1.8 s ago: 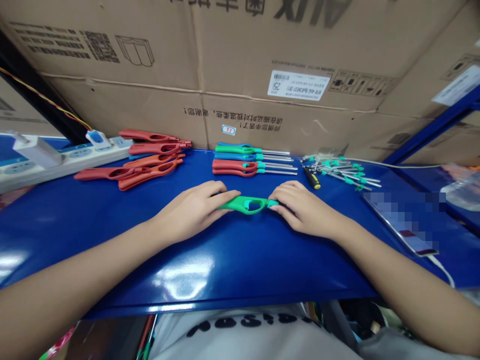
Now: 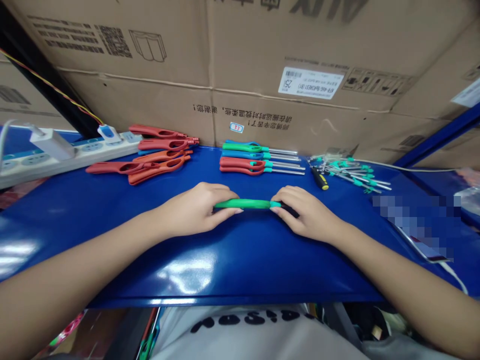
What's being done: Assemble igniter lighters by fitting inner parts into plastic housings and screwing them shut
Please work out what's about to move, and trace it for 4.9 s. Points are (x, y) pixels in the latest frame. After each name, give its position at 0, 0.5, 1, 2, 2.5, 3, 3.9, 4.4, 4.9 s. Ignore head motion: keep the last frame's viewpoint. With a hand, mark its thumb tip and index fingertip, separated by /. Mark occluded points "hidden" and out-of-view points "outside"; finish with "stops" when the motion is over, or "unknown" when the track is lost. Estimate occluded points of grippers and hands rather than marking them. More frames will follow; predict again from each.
green lighter with metal tube: (250, 204) (251, 205) (254, 211) (253, 210) (253, 206) (250, 206) (254, 224) (252, 226) (252, 216)
left hand: (241, 212)/(241, 208) (248, 210)/(230, 225) (249, 221)/(233, 230) (240, 219)/(243, 212) (238, 215)/(246, 209) (228, 210)/(247, 199) (248, 230)/(245, 236) (248, 230)/(243, 235) (245, 223)/(247, 218)
right hand: (272, 211)/(271, 207) (276, 211)/(273, 206) (279, 215)/(273, 213) (273, 216)/(272, 215) (278, 213)/(285, 214) (281, 209)/(285, 204) (270, 224)/(276, 227) (268, 227)/(273, 227) (271, 220)/(277, 218)

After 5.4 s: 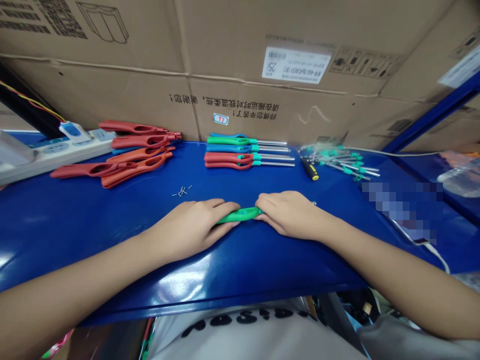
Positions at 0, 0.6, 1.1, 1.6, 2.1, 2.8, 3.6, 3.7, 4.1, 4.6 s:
green lighter with metal tube: (241, 214) (239, 218) (238, 218) (245, 208) (248, 208) (248, 214) (257, 211) stops
black and yellow screwdriver: (310, 169) (310, 169) (310, 169) (310, 169) (310, 165) (225, 190) (279, 160) (280, 164) (272, 174) (275, 174)
small silver screw: hidden hidden hidden hidden hidden (182, 190) (236, 179) (239, 184) (231, 199) (232, 202)
left hand: (235, 223)/(239, 213) (229, 230)/(220, 231) (228, 230)/(219, 231) (226, 215)/(229, 201) (222, 215)/(228, 199) (232, 229)/(239, 215) (236, 218)/(244, 203) (235, 209)/(241, 196) (235, 203)/(236, 201) (234, 206)/(235, 208)
right hand: (256, 216)/(261, 212) (253, 223)/(261, 219) (253, 224)/(261, 221) (272, 208)/(275, 198) (304, 169)/(309, 159) (230, 188)/(224, 185) (291, 139)/(286, 155) (289, 145)/(286, 159) (279, 154)/(276, 167) (282, 153)/(280, 167)

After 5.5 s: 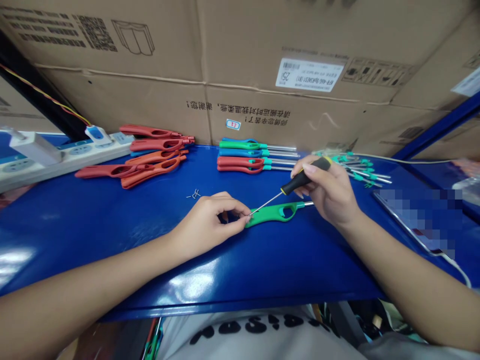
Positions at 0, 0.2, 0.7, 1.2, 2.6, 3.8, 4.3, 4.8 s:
black and yellow screwdriver: (294, 184) (295, 186) (282, 175) (278, 175) (273, 182) (273, 181) (263, 184) (280, 186)
left hand: (249, 220)/(253, 219) (250, 220)/(253, 219) (254, 221)/(256, 223) (257, 235)/(258, 205) (248, 229)/(257, 212) (250, 230)/(260, 215) (258, 238)/(264, 224) (258, 237)/(263, 224)
right hand: (305, 166)/(296, 175) (302, 170)/(296, 177) (269, 185)/(275, 138) (270, 179)/(282, 134) (263, 193)/(270, 148) (258, 191)/(259, 148) (267, 181)/(247, 151) (261, 189)/(259, 162)

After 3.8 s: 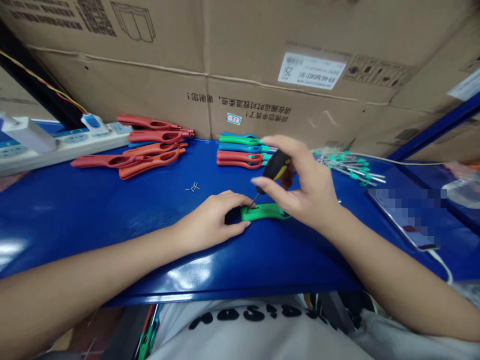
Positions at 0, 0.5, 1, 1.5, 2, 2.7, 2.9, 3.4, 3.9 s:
black and yellow screwdriver: (273, 172) (265, 174) (278, 177) (268, 173) (275, 179) (275, 181) (265, 180) (276, 183) (268, 179)
left hand: (248, 223)/(257, 209) (255, 231)/(261, 218) stops
right hand: (257, 184)/(260, 140) (267, 173)/(248, 143) (261, 181)/(259, 154) (275, 168)/(251, 137) (260, 196)/(251, 165) (255, 190)/(254, 164) (268, 176)/(247, 154) (260, 193)/(251, 160) (278, 175)/(251, 152)

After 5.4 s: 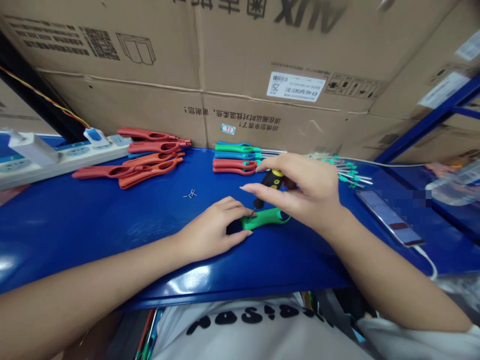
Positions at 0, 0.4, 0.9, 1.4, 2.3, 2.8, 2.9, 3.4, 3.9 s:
green lighter with metal tube: (269, 216) (268, 216) (261, 212) (248, 153) (245, 143) (240, 143) stops
black and yellow screwdriver: (269, 184) (274, 190) (354, 148) (336, 161) (312, 175) (309, 172) (309, 171) (312, 174) (312, 174)
red housing half, ribbed interior: (150, 133) (150, 133) (150, 133) (150, 133) (150, 133) (163, 137) (166, 138) (171, 142) (228, 160)
red housing half, smooth cover: (150, 136) (150, 136) (150, 136) (150, 136) (150, 136) (163, 140) (166, 140) (171, 144) (227, 165)
left hand: (252, 233)/(259, 218) (253, 233)/(260, 217) (243, 225)/(250, 208) (236, 160)/(242, 155) (232, 137)/(234, 132) unknown
right hand: (251, 188)/(250, 171) (258, 184)/(266, 184) (335, 140)/(338, 148) (324, 163)/(329, 166) (303, 182)/(306, 171) (302, 176)/(307, 168) (302, 176)/(308, 168) (306, 172)/(313, 164) (291, 180)/(288, 178)

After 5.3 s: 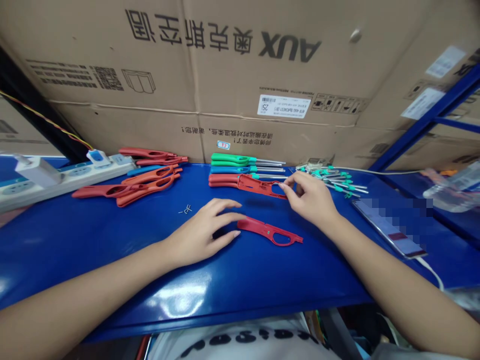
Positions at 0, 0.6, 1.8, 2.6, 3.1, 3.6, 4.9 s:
red housing half, ribbed interior: (261, 187) (256, 236) (248, 228) stops
red housing half, smooth cover: (266, 231) (246, 214) (242, 208) stops
metal igniter tube with teal fittings: hidden hidden (338, 179) (346, 166) (336, 171) stops
left hand: (238, 233)/(249, 220) (230, 222)/(238, 221) (234, 236)/(237, 231) (231, 234)/(233, 230) (231, 235)/(234, 230) (231, 234)/(234, 229) (234, 237)/(237, 224)
right hand: (283, 184)/(286, 190) (271, 221)/(279, 223) (329, 183)/(334, 184) (339, 165)/(344, 167) (333, 171)/(331, 176) (330, 168)/(335, 178) (331, 167)/(330, 175)

